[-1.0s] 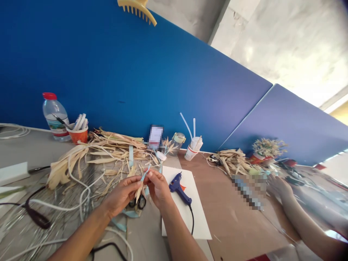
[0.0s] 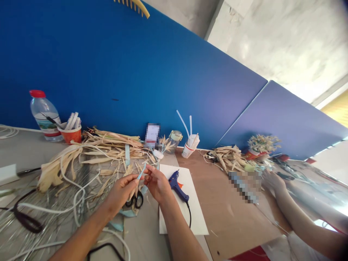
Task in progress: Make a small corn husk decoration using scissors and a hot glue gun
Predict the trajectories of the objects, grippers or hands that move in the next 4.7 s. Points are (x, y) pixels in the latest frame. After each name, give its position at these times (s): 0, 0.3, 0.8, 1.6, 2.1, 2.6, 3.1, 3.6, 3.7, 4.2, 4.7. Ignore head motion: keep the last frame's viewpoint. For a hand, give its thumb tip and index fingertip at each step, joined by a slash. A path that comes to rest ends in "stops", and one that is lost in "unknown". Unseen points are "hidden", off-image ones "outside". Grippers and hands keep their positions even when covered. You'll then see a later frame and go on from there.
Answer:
corn husk flower with blue-wrapped stem: (135, 188) (137, 183) (135, 192) (136, 182) (136, 189) (138, 191) (134, 195) (132, 195) stops
right hand: (151, 167)/(147, 167) (145, 170)/(148, 175) (149, 170)/(148, 174) (155, 164)/(154, 169) (151, 168)/(151, 171) (152, 168)/(151, 172) (143, 173)/(141, 180) (155, 168)/(155, 166) (163, 167)/(164, 170) (153, 178)/(157, 181) (174, 173)/(176, 184)

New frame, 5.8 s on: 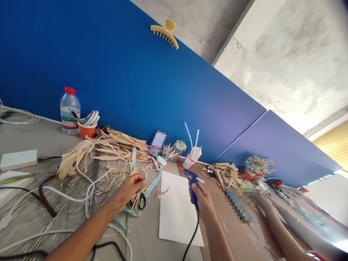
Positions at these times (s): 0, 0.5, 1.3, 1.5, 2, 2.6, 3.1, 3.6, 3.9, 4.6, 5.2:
blue hot glue gun: (192, 181) (162, 182) (160, 186) (160, 185) (160, 186) (161, 185) (162, 184) (161, 186) (162, 186) (162, 186) (174, 182)
left hand: (149, 181)/(145, 184) (145, 176)/(143, 179) (145, 176)/(144, 179) (146, 176)/(144, 180) (145, 176)/(143, 180) (146, 177)/(144, 180) (147, 178)/(144, 181) (146, 177)/(144, 180) (147, 177)/(144, 180) (146, 178)/(142, 171) (147, 181)/(143, 176)
right hand: (192, 184)/(187, 184) (158, 188)/(155, 189) (155, 192)/(156, 197) (155, 192)/(156, 198) (156, 192)/(155, 198) (156, 191)/(156, 195) (157, 190)/(156, 194) (156, 192)/(155, 197) (157, 192)/(155, 196) (158, 192)/(156, 196) (171, 185)/(172, 181)

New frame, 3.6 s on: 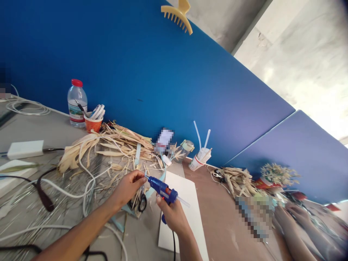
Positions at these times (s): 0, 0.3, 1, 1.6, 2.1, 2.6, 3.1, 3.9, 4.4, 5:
corn husk flower with blue-wrapped stem: (138, 194) (138, 194) (138, 196) (139, 199) (139, 205) (141, 207) (135, 209) (139, 209) (137, 204) (139, 208)
blue hot glue gun: (163, 190) (164, 190) (165, 190) (178, 185) (180, 198) stops
left hand: (148, 177)/(145, 181) (148, 178)/(146, 180) (148, 178)/(144, 170) (149, 181)/(145, 175) (152, 188)/(149, 181) (156, 191)/(150, 183) (153, 191)/(155, 186) (156, 190)/(156, 181) (153, 185)/(155, 175) (156, 190)/(155, 178)
right hand: (158, 195)/(157, 200) (158, 195)/(156, 199) (159, 196)/(158, 199) (175, 188)/(176, 184) (180, 191)/(179, 188) (152, 185)/(156, 189) (155, 189)/(150, 187) (156, 185)/(158, 188) (161, 180)/(161, 175) (156, 184)/(156, 187)

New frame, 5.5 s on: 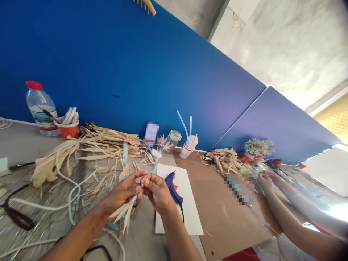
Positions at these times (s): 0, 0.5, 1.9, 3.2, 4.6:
corn husk flower with blue-wrapped stem: (128, 206) (129, 208) (132, 202) (136, 205) (135, 202)
right hand: (145, 180)/(142, 183) (143, 178)/(138, 180) (153, 171)/(154, 178) (145, 182)/(141, 184) (153, 172)/(149, 169)

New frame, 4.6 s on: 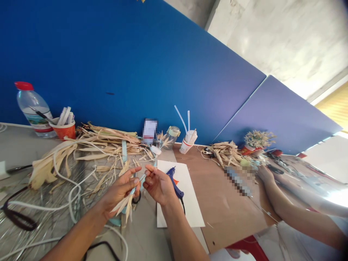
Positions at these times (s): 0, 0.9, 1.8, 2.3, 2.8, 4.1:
corn husk flower with blue-wrapped stem: (128, 200) (138, 166) hidden hidden (163, 142) (163, 142)
left hand: (141, 178)/(142, 168) (138, 175)/(143, 173) (138, 175)/(141, 175) (138, 175)/(141, 176) (133, 173)/(136, 171) (127, 171)/(129, 179)
right hand: (152, 169)/(148, 166) (149, 175)/(146, 174) unknown

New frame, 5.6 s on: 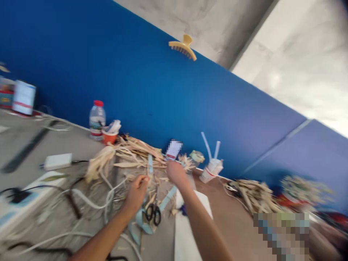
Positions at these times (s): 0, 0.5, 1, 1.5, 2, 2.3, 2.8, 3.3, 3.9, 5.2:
wide corn husk piece: hidden (155, 170) (160, 179) (156, 177) (169, 189) (167, 189) (161, 190) (168, 186) (157, 178) (155, 176)
black-handled scissors: (153, 210) (153, 210) (153, 210) (153, 210) (153, 210) (153, 210) (153, 210) (153, 210) (153, 210) (170, 191)
left hand: (152, 178)/(152, 181) (158, 180)/(158, 182) (162, 184)/(159, 189) (161, 184)/(157, 185) (168, 192)/(158, 196) (164, 187)/(155, 189) (159, 186)/(153, 184) (154, 181)/(153, 177) (156, 177)/(154, 177) (160, 188)/(159, 188)
right hand: (172, 169)/(169, 168) (168, 184)/(165, 187) unknown

